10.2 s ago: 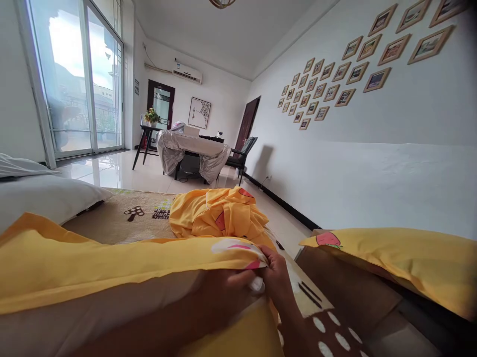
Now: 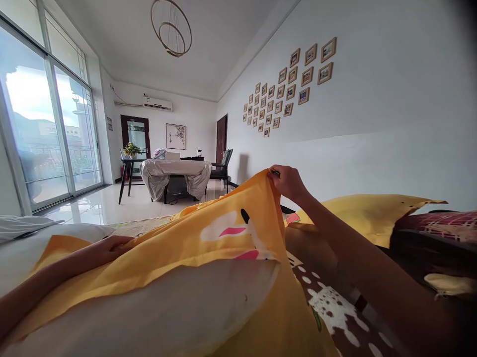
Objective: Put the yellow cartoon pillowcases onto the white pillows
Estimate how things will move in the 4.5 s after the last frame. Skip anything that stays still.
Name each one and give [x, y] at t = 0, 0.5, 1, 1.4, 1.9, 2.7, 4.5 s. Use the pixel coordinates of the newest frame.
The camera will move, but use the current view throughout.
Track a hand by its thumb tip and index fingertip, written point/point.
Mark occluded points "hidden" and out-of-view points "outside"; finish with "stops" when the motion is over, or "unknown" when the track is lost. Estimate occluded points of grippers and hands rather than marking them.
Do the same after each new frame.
yellow cartoon pillowcase: [171, 253] [127, 230] [139, 247] [131, 251] [149, 248] [188, 248] [183, 234]
white pillow: [160, 312] [97, 303] [122, 313] hidden hidden [186, 304] hidden
right hand: [270, 173]/[272, 178] [248, 173]/[245, 176] [253, 178]/[249, 181] [244, 169]/[236, 170] [243, 185]/[246, 167] [243, 232]/[247, 245] unknown

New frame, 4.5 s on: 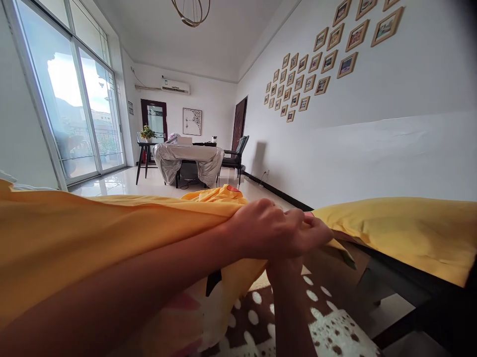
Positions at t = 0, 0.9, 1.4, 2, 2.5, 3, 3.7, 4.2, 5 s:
yellow cartoon pillowcase: [119, 233] [115, 236] [113, 236] [117, 230] [124, 223] [122, 221] [119, 221] [152, 269] [168, 261]
white pillow: hidden hidden hidden hidden hidden hidden hidden [129, 322] [146, 294]
left hand: [294, 218]/[303, 222] [326, 245]/[330, 242] [314, 233]/[313, 235] [291, 209]/[294, 219] [272, 178]/[275, 186] [273, 175]/[274, 182] [270, 176]/[268, 185] [262, 166]/[245, 167] [268, 169]/[254, 170]

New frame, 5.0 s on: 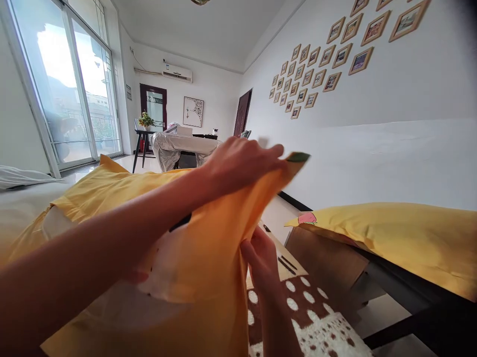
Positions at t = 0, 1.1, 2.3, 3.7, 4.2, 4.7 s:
yellow cartoon pillowcase: [157, 263] [151, 265] [92, 189] [82, 233] [83, 222] [86, 221]
white pillow: [127, 302] [131, 308] [94, 347] [61, 314] [51, 306] [55, 304]
left hand: [279, 162]/[262, 162] [250, 214]/[240, 208] [216, 168]/[221, 172] [82, 123]/[44, 140] [62, 113]/[47, 136] [60, 113]/[32, 136]
right hand: [249, 235]/[238, 226] [252, 235]/[257, 229] unknown

